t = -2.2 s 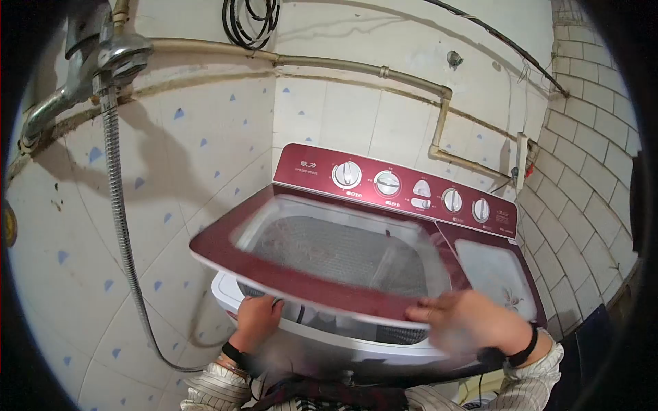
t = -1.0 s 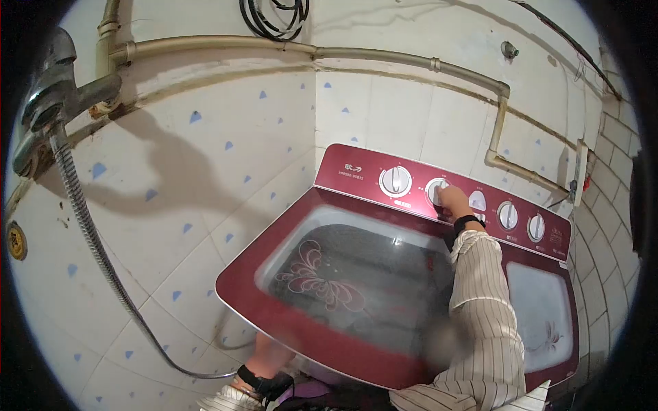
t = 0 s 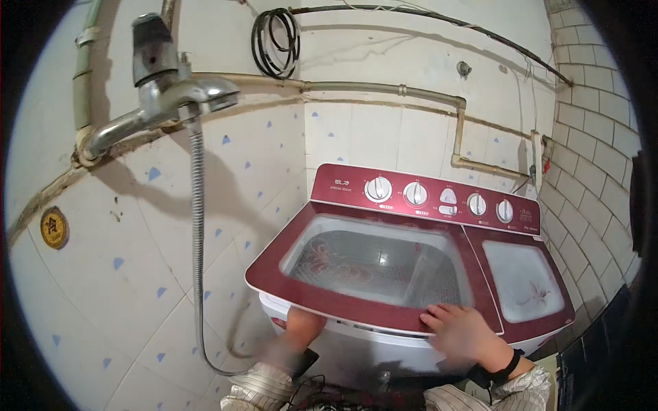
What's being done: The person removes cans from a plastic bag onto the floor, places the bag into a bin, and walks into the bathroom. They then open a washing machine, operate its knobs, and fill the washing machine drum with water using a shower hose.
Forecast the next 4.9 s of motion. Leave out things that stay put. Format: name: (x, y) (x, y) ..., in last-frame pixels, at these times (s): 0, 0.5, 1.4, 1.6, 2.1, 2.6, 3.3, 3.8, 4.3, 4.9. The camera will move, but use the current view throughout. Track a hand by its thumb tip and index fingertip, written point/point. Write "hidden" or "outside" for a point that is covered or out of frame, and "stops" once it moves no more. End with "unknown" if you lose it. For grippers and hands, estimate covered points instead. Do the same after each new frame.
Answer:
maroon washing machine lid with clear window: (372, 264) (369, 212) (354, 249) (354, 249) (354, 249) (354, 249) (354, 249) (354, 249) (360, 267) (371, 195)
metal shower hose: (198, 303) (201, 315) (192, 303) (192, 308) (171, 307) (171, 308) (170, 307) (177, 297) (216, 295) (229, 302)
left hand: (326, 305)/(323, 295) (328, 318)/(322, 309) (329, 311)/(330, 296) (327, 310)/(327, 298) (325, 311)/(322, 303) (325, 313)/(323, 306) (323, 311)/(321, 306) (325, 313)/(323, 304) (327, 310)/(328, 299) (326, 306)/(322, 310)
right hand: (436, 335)/(428, 313) (472, 218)/(471, 208) (409, 213)/(401, 204) (389, 187)/(385, 185) (377, 188)/(379, 184) (375, 185)/(380, 181) (376, 202)/(374, 202) (391, 255)/(382, 246) (425, 337)/(409, 311) (460, 185)/(463, 159)

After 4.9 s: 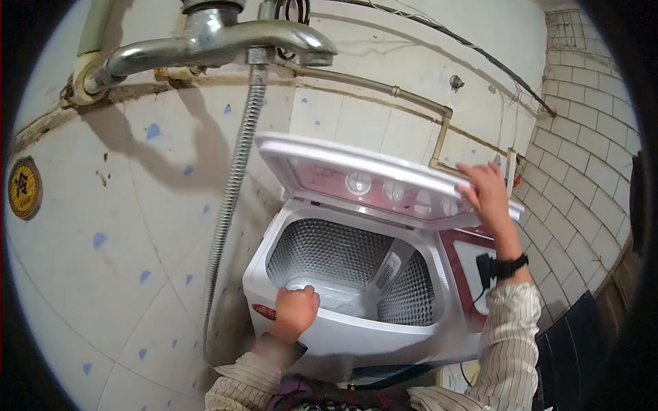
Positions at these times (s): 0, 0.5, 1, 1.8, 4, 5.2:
maroon washing machine lid with clear window: (380, 185) (396, 152) (395, 146) (388, 143) (383, 161) (383, 161)
metal shower hose: (211, 288) (150, 281) (125, 277) (136, 285) hidden (266, 223)
right hand: (458, 186)/(463, 165) (451, 110)/(451, 105) (441, 106)/(450, 97) (437, 116)/(442, 98) unknown

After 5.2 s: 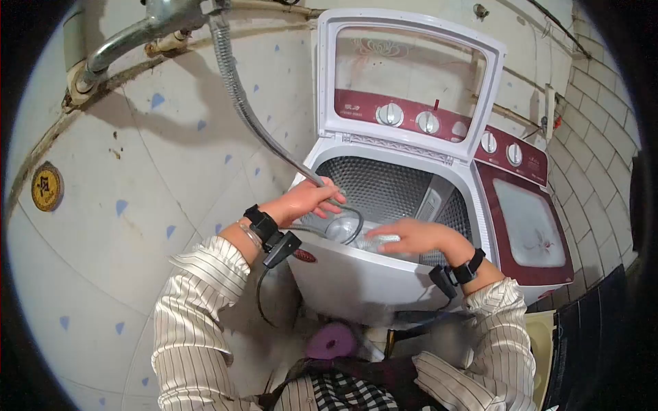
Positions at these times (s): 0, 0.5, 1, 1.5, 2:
metal shower hose: (293, 162) (255, 205) (279, 181) (267, 194) (289, 182)
left hand: (337, 185)/(337, 196) (291, 213)/(299, 219) (318, 212)/(317, 216) (314, 222)/(303, 204) (308, 321)/(303, 309)
right hand: (380, 250)/(368, 234) (313, 218)/(306, 198) (381, 198)/(373, 190) (426, 215)/(417, 197) (458, 367)/(466, 341)

